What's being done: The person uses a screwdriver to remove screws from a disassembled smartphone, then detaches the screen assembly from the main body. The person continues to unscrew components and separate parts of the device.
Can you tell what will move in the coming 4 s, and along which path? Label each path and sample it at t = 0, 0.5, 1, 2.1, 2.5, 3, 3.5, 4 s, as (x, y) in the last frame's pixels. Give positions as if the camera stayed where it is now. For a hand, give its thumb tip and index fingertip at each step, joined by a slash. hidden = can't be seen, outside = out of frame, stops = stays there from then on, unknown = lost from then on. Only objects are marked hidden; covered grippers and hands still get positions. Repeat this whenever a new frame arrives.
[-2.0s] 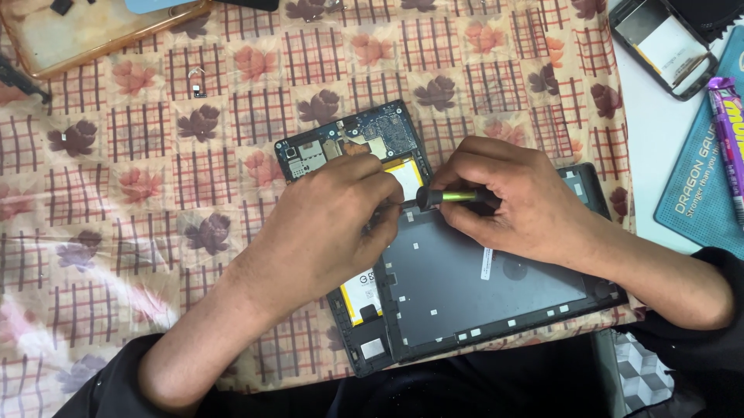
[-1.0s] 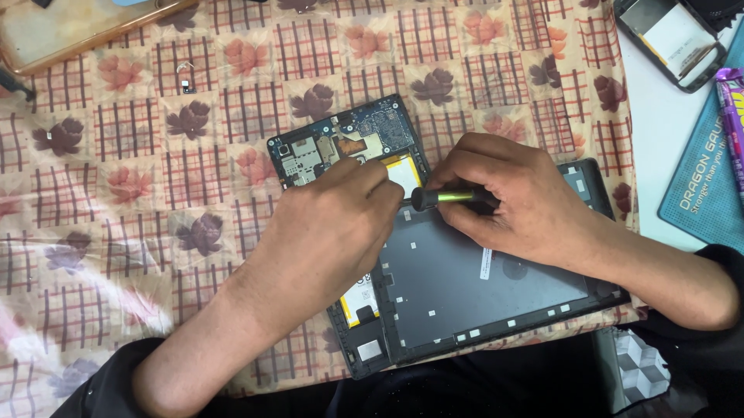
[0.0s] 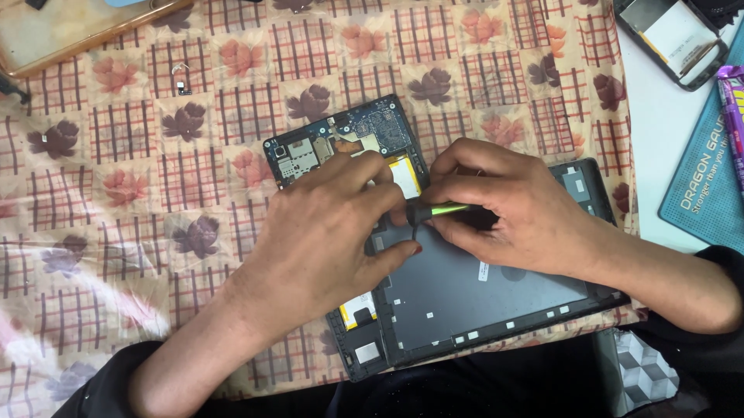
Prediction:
green and black screwdriver: (448, 210) (446, 212) (447, 208) (450, 196) (447, 201) (447, 191) (470, 174) (608, 19)
dark tablet back cover: (493, 268) (494, 269) (493, 268) (492, 267) (494, 267) (494, 269) (512, 249) (568, 128)
opened tablet body with white battery: (358, 233) (358, 233) (358, 233) (358, 233) (358, 233) (358, 233) (358, 233) (384, 244)
left hand: (406, 252)/(381, 226) (404, 240)/(385, 218) (389, 219)/(381, 209) (385, 213)/(374, 211) (384, 208)/(383, 206) (382, 212)/(382, 212) (370, 188)/(392, 176) (371, 170)/(347, 118)
right hand: (439, 229)/(434, 207) (444, 221)/(434, 201) (439, 214)/(431, 191) (440, 202)/(436, 186) (437, 206)/(435, 190) (433, 204)/(447, 186) (470, 173)/(459, 166) (600, 28)/(607, 15)

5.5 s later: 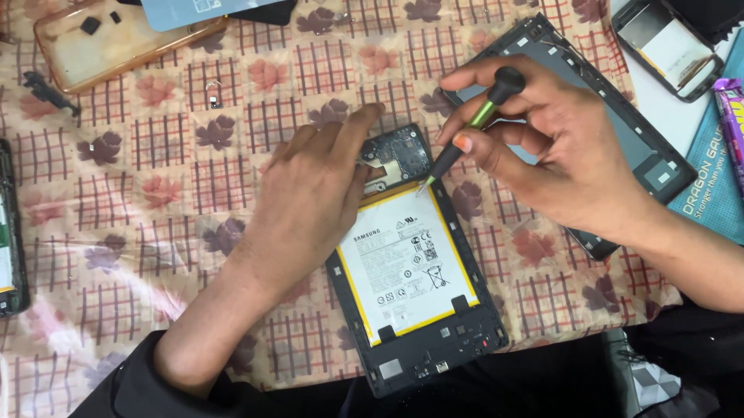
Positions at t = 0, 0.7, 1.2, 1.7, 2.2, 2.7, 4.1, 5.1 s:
green and black screwdriver: (474, 123) (449, 83) (449, 79) (447, 82) (442, 85) (450, 81) (446, 87) (436, 65)
opened tablet body with white battery: (401, 253) (392, 271) stops
left hand: (361, 170)/(371, 108) (383, 180)/(387, 155) (394, 190)/(400, 152) stops
right hand: (468, 136)/(452, 92) (439, 90)/(443, 63) (437, 91)/(441, 61) (434, 94)/(456, 45) (453, 89)/(481, 33) (454, 90)/(492, 36) (424, 116)/(482, 46) (420, 95)/(474, 19)

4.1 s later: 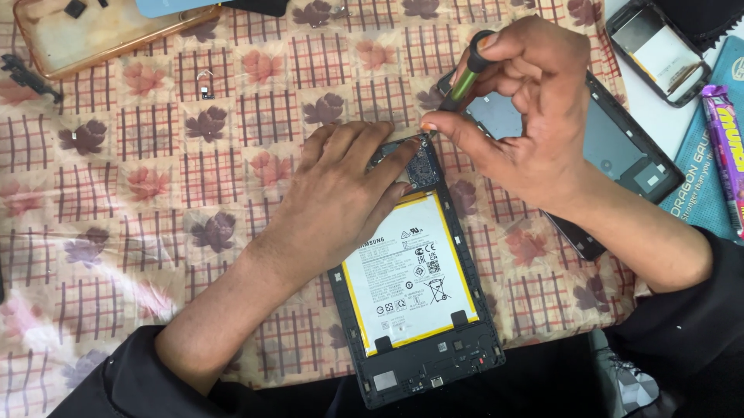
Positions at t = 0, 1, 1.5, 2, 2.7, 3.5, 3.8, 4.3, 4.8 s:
green and black screwdriver: (460, 87) (452, 65) (458, 70) (460, 74) (464, 73) (476, 68) (472, 68) (475, 66) (477, 80)
left hand: (405, 192)/(408, 146) (405, 193)/(408, 147) (405, 193)/(409, 145) (406, 193)/(412, 145) (405, 193)/(407, 145) (407, 195)/(409, 148) (410, 198)/(409, 138) (412, 197)/(414, 143) (403, 174)/(398, 166)
right hand: (435, 116)/(502, 47) (433, 95)/(495, 20) (436, 93)/(500, 25) (438, 98)/(496, 34) (462, 97)/(499, 30) (473, 95)/outside (464, 103)/outside (478, 89)/outside (473, 93)/outside

